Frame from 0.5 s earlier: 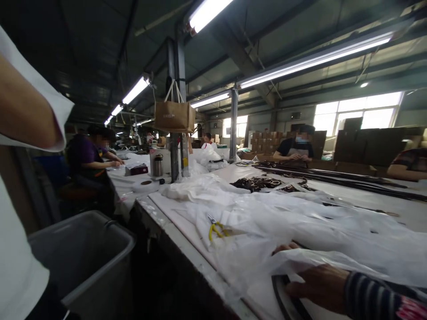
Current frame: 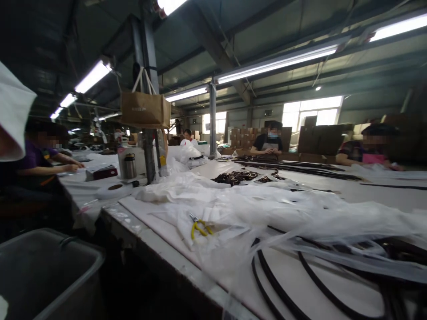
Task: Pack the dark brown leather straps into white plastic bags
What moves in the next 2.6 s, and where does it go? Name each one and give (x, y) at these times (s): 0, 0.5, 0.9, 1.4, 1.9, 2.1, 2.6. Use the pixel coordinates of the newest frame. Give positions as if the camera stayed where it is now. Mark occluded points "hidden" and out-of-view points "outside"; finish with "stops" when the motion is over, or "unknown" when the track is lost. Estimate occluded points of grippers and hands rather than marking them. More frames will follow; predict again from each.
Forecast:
pile of white plastic bags: (280, 218) (280, 218) (280, 218) (260, 210) (264, 216) (251, 216) (251, 216)

